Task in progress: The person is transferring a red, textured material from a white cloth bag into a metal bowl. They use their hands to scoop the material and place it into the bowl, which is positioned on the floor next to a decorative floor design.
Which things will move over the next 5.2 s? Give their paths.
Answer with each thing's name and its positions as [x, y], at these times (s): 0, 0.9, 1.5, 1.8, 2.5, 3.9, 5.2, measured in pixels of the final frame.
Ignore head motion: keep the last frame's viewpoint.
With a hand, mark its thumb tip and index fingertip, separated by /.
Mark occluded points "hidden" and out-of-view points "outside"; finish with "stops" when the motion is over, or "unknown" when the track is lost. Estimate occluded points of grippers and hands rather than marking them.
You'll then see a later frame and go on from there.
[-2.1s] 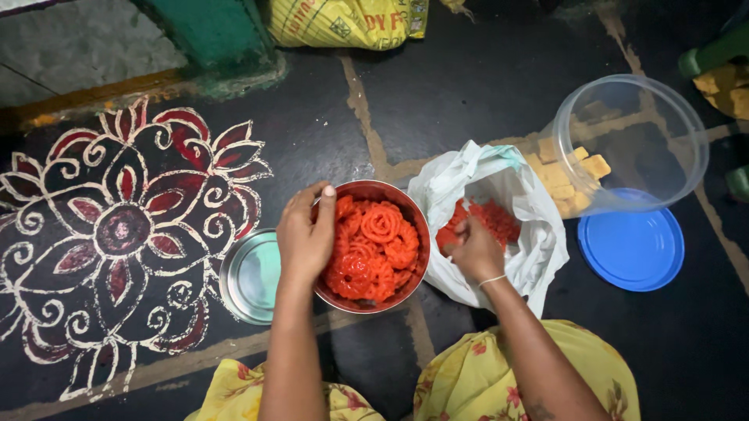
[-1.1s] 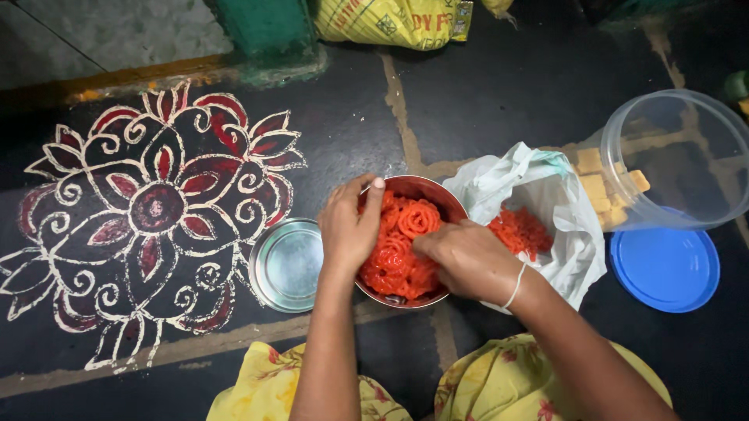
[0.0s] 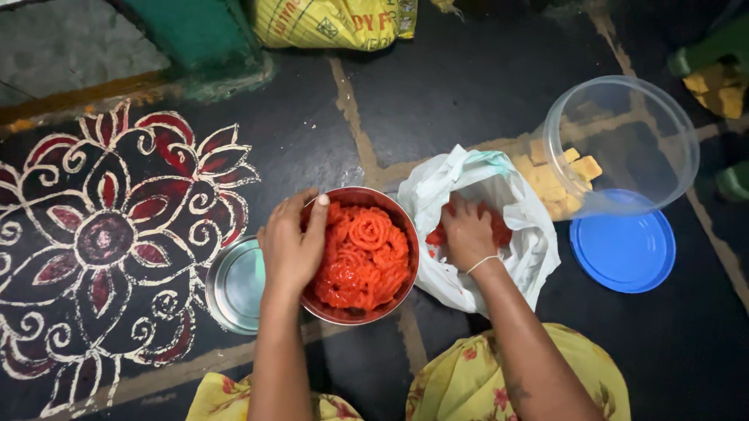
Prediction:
red jalebi spiral: hidden hidden [456, 214] [453, 212] [451, 242] [382, 249] [382, 249]
right hand: [448, 244]/[443, 208] [447, 241]/[444, 211] [443, 222]/[455, 190] [453, 223]/[449, 197] [463, 274]/[444, 215] [460, 254]/[462, 245] [466, 233]/[465, 217]

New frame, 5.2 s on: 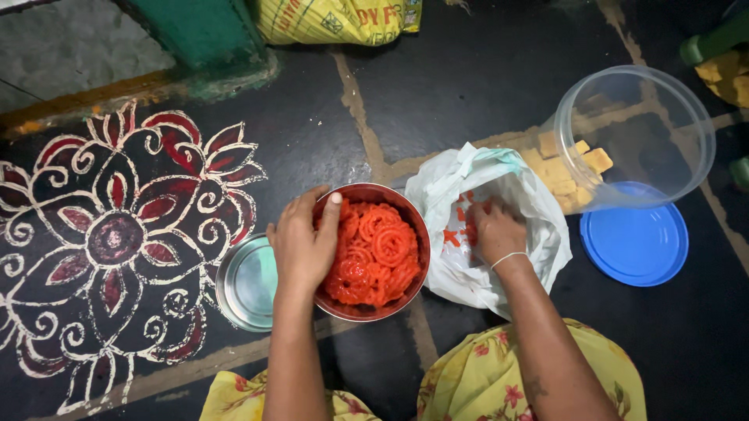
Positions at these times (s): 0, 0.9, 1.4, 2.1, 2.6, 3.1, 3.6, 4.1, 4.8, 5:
red jalebi piece: hidden [486, 204] [487, 205] [479, 228] [390, 227] [353, 212] [371, 215] stops
right hand: [476, 229]/[475, 212] [497, 211]/[496, 190] [495, 214]/[501, 192] [492, 230]/[502, 215] [403, 241]/[400, 221] [363, 242]/[356, 233] [403, 264]/[381, 245] [496, 244]/[493, 226] [504, 233]/[509, 222] [503, 232]/[508, 218]

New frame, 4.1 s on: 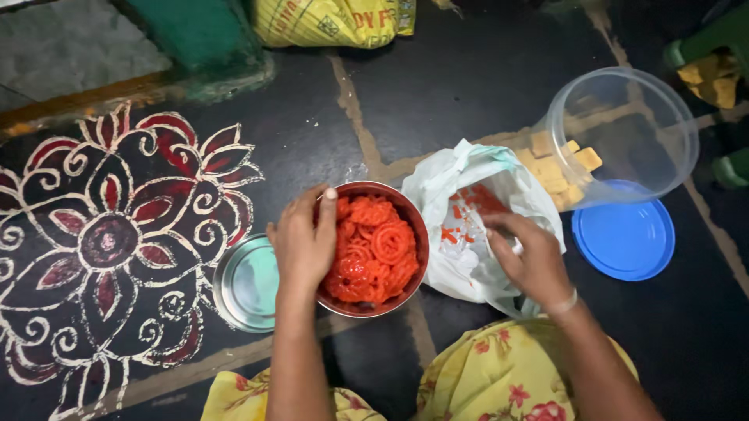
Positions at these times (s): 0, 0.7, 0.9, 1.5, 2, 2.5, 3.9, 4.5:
right hand: [493, 240]/[490, 223] [498, 231]/[503, 220] [497, 230]/[502, 217] [497, 221]/[505, 209] [489, 217]/[501, 199] [467, 222]/[468, 212] [451, 214]/[460, 206] [455, 254]/[447, 223]

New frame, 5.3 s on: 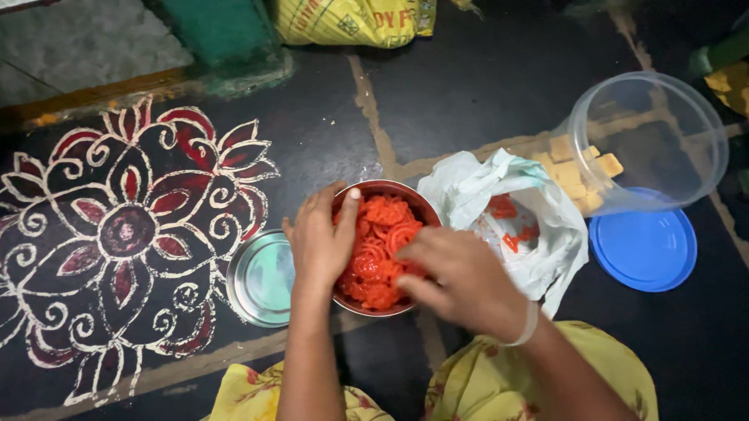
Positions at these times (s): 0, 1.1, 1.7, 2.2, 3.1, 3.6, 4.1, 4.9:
red jalebi piece: hidden hidden hidden hidden [498, 234] [406, 258] [353, 266] [348, 277]
left hand: [353, 194]/[342, 186] [350, 191]/[337, 183] [352, 190]/[338, 184] [353, 191]/[338, 185] [354, 193]/[340, 186] [344, 193]/[345, 189] [328, 186]/[354, 184] [338, 188]/[343, 184]
right hand: [403, 285]/[406, 259] [449, 250]/[451, 219] [458, 252]/[456, 225] [454, 252]/[456, 228] [500, 252]/[494, 210] [408, 288]/[395, 231] [358, 291]/[349, 239] [500, 246]/[497, 222]

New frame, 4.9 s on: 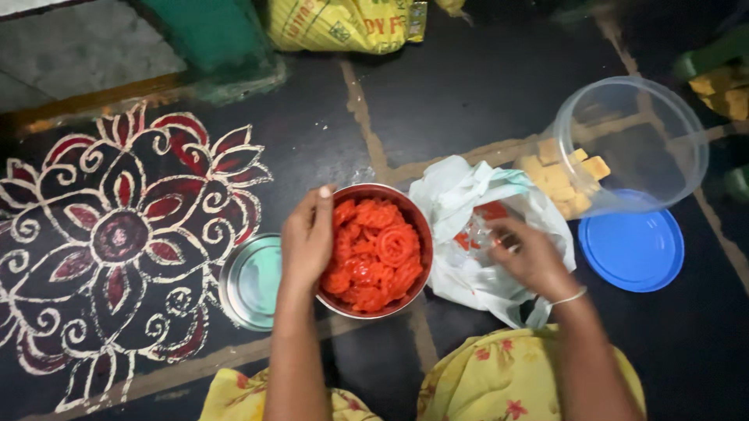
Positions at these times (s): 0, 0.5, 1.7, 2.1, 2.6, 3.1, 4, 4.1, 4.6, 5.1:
white plastic bag: [493, 239] [493, 231] [486, 236] [486, 236] [478, 204] [470, 217] [484, 231] stops
left hand: [325, 191]/[332, 187] [461, 268]/[464, 232] [344, 198]/[331, 183] [344, 194]/[331, 180] [344, 199]/[331, 183] stops
right hand: [488, 246]/[485, 222] [422, 282]/[424, 264] [476, 218]/[471, 207] [482, 280]/[469, 252] [446, 222]/[452, 209] [440, 300]/[438, 255] [488, 236]/[489, 225] [484, 230]/[487, 224] [476, 225]/[470, 227] [464, 233]/[466, 233]

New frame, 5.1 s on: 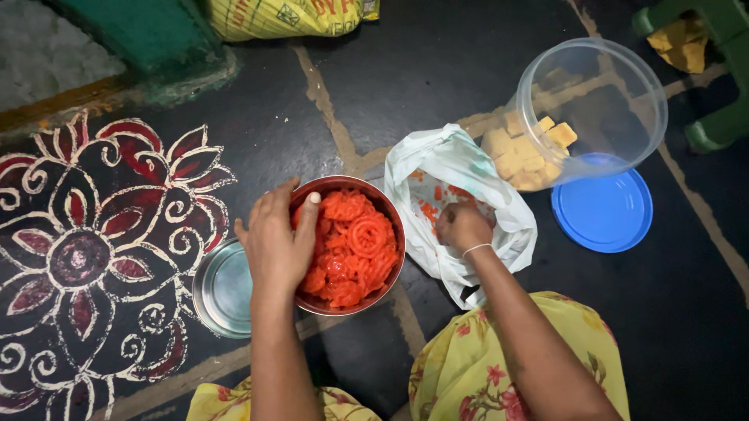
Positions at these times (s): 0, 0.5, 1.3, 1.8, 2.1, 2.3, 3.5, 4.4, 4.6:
left hand: [315, 196]/[295, 182] [313, 197]/[294, 182] [314, 197]/[296, 183] [314, 197]/[297, 182] [313, 197]/[298, 183] [312, 197]/[297, 184] [296, 189]/[295, 180] stops
right hand: [441, 218]/[444, 219] [428, 224]/[434, 218] [447, 196]/[443, 199] [438, 190]/[445, 199] [433, 203]/[440, 203] [444, 191]/[451, 195] [456, 194]/[452, 191] [429, 211]/[431, 215] [430, 217]/[431, 219]

